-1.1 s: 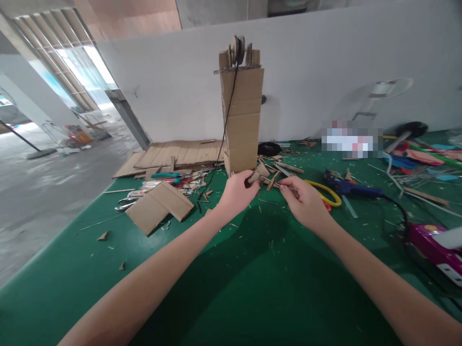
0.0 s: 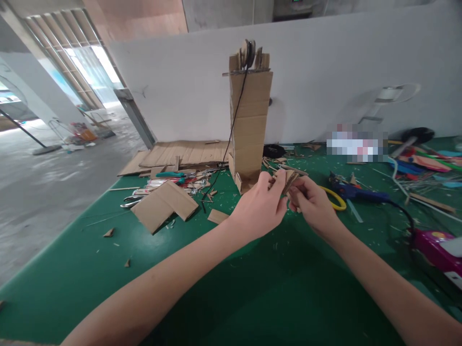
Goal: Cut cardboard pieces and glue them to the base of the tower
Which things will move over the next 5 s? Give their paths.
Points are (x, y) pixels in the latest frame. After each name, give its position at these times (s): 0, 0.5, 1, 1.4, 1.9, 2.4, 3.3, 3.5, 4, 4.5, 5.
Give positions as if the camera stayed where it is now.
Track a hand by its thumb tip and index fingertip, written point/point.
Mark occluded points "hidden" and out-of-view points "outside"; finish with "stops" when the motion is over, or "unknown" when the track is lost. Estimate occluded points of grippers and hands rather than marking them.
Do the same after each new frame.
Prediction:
small cardboard squares on a stick: (288, 183) (283, 184) (283, 183) (282, 183) (277, 187) (278, 189) (277, 190) (278, 189) (276, 192) (251, 172) (238, 168)
scissors with red and yellow handles: (325, 197) (325, 197) (325, 197) (325, 197) (325, 197) (325, 197) (325, 197) (325, 197) (325, 197) (305, 188) (303, 178)
left hand: (284, 199)/(285, 173) (271, 192)/(275, 178) (268, 189)/(284, 176) (271, 184)/(270, 166) (273, 193)/(274, 190) (272, 178)/(281, 186) (274, 182)/(270, 192) (268, 179)/(269, 189) (269, 198)/(275, 197) (254, 186)/(258, 185) (248, 176)/(250, 173)
right hand: (289, 186)/(291, 191) (280, 188)/(283, 196) (284, 190)/(278, 188) (286, 186)/(276, 181) (281, 190)/(277, 193) (283, 188)/(279, 190) (281, 189)/(277, 189) (282, 188)/(278, 188) (282, 185)/(275, 192) (316, 200)/(318, 195) (289, 188)/(288, 194)

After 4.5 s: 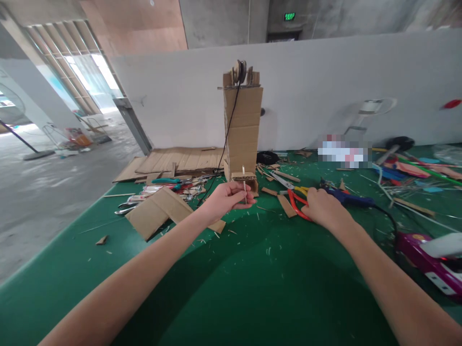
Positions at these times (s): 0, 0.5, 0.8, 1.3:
small cardboard squares on a stick: (244, 179) (232, 175) (230, 177) (258, 204)
scissors with red and yellow handles: (296, 194) (290, 185) (272, 197) (286, 192)
left hand: (247, 192)/(250, 192) (241, 183)/(243, 180) (236, 186)/(236, 178) (252, 214)/(264, 204)
right hand: (307, 206)/(309, 201) (279, 194)/(279, 200) (267, 215)/(265, 215) (261, 199)/(268, 203)

